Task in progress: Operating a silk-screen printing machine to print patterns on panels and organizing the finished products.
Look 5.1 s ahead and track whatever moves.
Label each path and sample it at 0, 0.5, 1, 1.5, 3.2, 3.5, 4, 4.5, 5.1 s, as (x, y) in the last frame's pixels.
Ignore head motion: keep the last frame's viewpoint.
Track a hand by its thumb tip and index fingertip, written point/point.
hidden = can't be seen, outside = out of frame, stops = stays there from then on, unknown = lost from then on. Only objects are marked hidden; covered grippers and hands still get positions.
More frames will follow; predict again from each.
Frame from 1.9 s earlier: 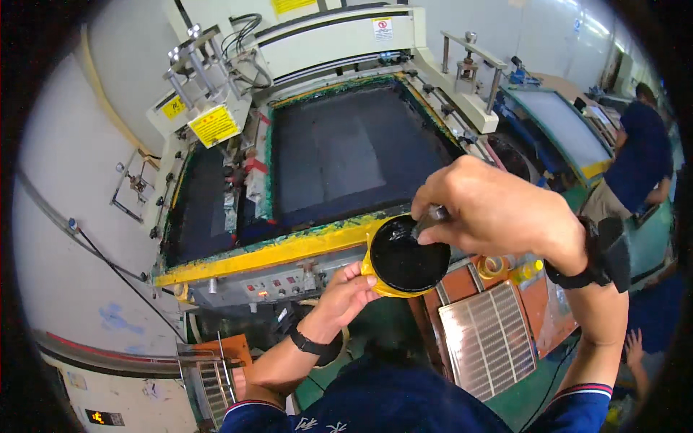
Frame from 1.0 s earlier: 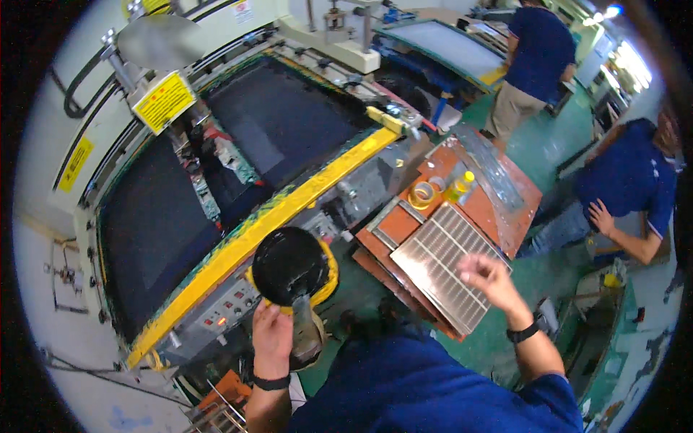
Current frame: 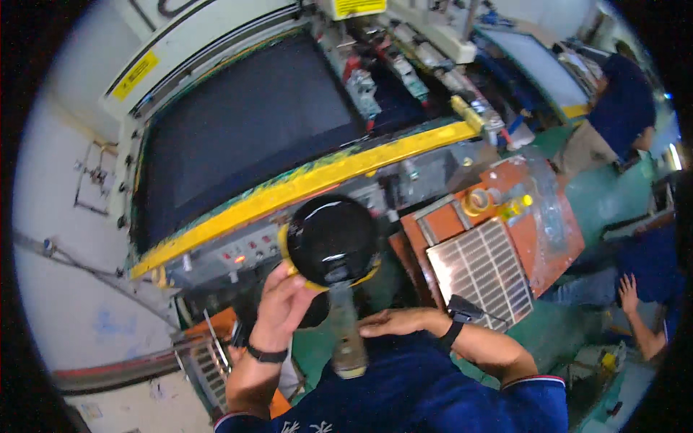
black ink can wrapped in yellow tape: (330, 242) (380, 215) (395, 213) (405, 208) (405, 210) (407, 210) (406, 212) (435, 204) (452, 221)
wooden-handled ink spatula: (344, 319) (372, 245) (386, 246) (397, 240) (393, 247) (396, 244) (393, 255) (450, 251) (497, 256)
left hand: (299, 284)/(307, 255) (370, 257)/(368, 250) (378, 238)/(379, 237) (392, 236)/(386, 227) (382, 252)/(376, 232) (382, 256)/(374, 231) (382, 234)/(381, 223) (416, 233)/(417, 217) (424, 245)/(427, 234)
right hand: (367, 333)/(359, 327) (648, 296)/(678, 242) (578, 221)/(554, 229) (562, 215)/(533, 219) (468, 362)/(463, 368) (438, 396)/(434, 401) (528, 251)/(528, 234) (523, 272)/(522, 241) (514, 287)/(505, 267)

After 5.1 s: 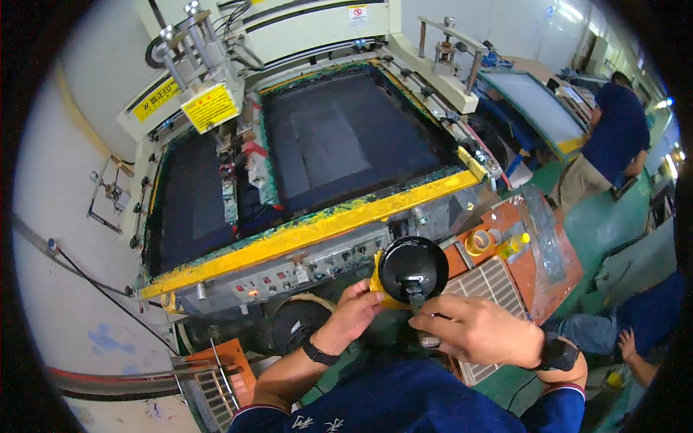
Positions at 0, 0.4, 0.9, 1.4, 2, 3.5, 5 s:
black ink can wrapped in yellow tape: (412, 272) (432, 296) (438, 293) (426, 277) (408, 255) (368, 121) (398, 101)
wooden-handled ink spatula: (420, 309) (448, 331) (451, 331) (434, 307) (451, 243) (421, 75) (457, 69)
left hand: (380, 294)/(385, 283) (403, 306)/(409, 293) (406, 310)/(411, 298) (395, 296)/(402, 285) (375, 278)/(384, 262) (347, 122)/(345, 120) (387, 106)/(386, 106)
right hand: (445, 342)/(423, 321) (407, 264)/(387, 253) (406, 250)/(392, 243) (447, 348)/(436, 317) (456, 259)/(460, 230) (422, 83)/(421, 72) (460, 64)/(459, 66)

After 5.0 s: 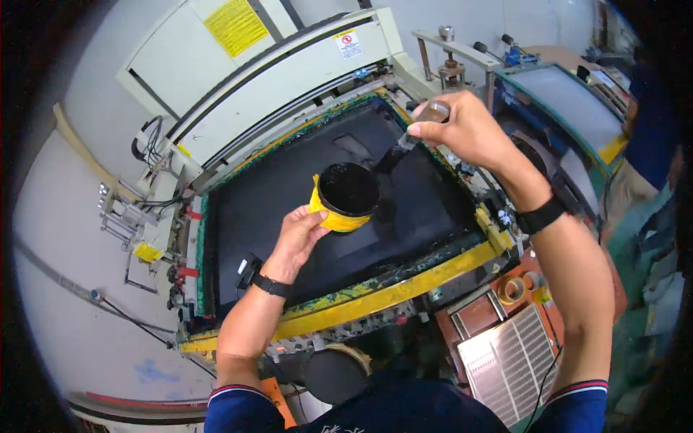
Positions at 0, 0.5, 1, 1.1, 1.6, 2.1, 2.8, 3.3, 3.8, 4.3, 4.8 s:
black ink can wrapped in yellow tape: (344, 197) (343, 186) (315, 198) (305, 201) (242, 223) outside hidden hidden hidden hidden hidden
wooden-handled ink spatula: (409, 139) (402, 163) (297, 188) (283, 201) (217, 229) outside hidden hidden hidden hidden hidden
left hand: (324, 213)/(326, 210) (328, 206)/(328, 201) (304, 209)/(307, 202) (295, 210)/(299, 203) (231, 249)/(236, 240) outside unknown
right hand: (411, 129)/(417, 125) (404, 153)/(410, 146) (301, 200)/(296, 180) (296, 212)/(281, 190) outside/(484, 431) outside unknown

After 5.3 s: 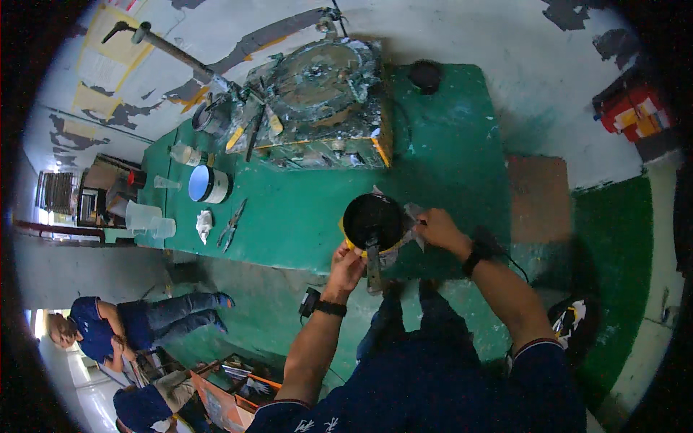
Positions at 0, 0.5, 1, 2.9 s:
black ink can wrapped in yellow tape: (374, 224) (358, 230) (364, 222) (349, 286)
wooden-handled ink spatula: (374, 262) (347, 268) (360, 262) hidden
left hand: (357, 247)/(359, 236) (339, 252)/(343, 246) (347, 252)/(347, 244) outside
right hand: (415, 227)/(421, 223) (413, 228)/(418, 222) (409, 223)/(413, 218) (211, 362)/(214, 360)

